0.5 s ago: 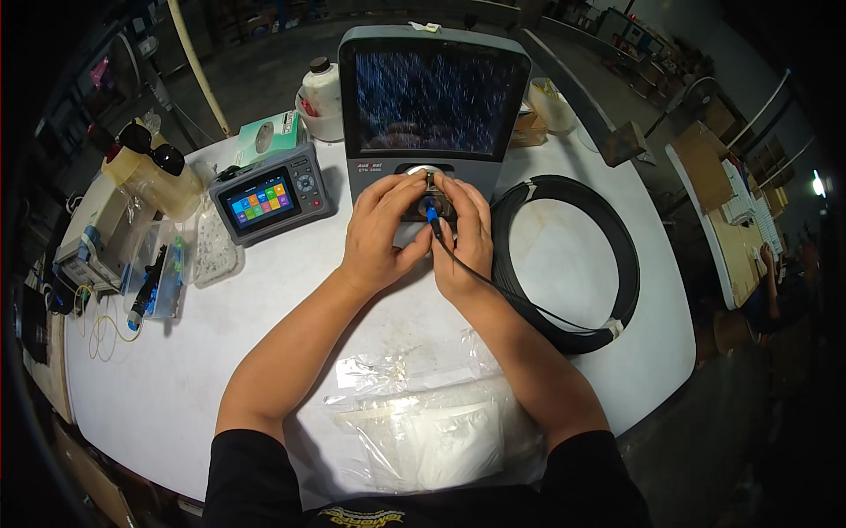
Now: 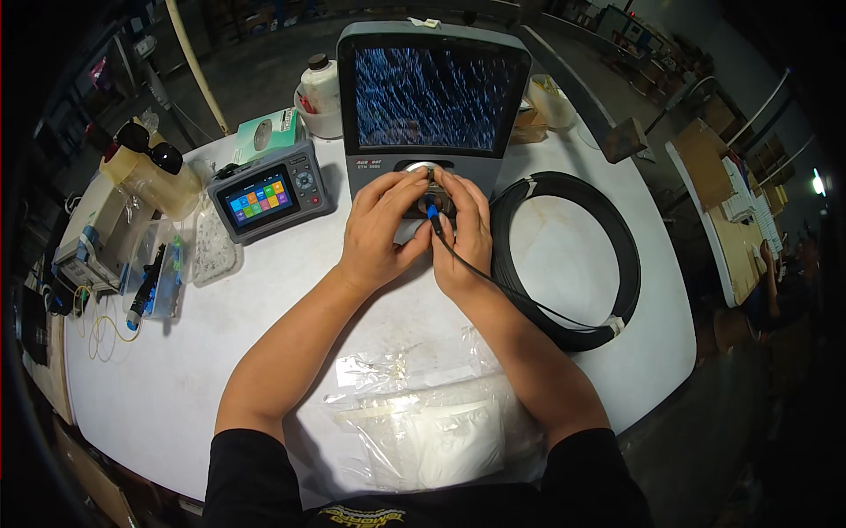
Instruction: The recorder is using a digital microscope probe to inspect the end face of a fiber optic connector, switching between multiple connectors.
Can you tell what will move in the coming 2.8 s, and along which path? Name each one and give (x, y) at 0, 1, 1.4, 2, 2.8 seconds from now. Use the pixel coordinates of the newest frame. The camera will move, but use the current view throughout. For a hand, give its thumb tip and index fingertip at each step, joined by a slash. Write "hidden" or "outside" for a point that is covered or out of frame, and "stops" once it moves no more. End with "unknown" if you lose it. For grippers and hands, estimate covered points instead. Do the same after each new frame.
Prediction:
left hand: (422, 222)/(422, 180) (420, 217)/(420, 170) (420, 215)/(418, 167) (412, 214)/(407, 170) (411, 216)/(411, 172)

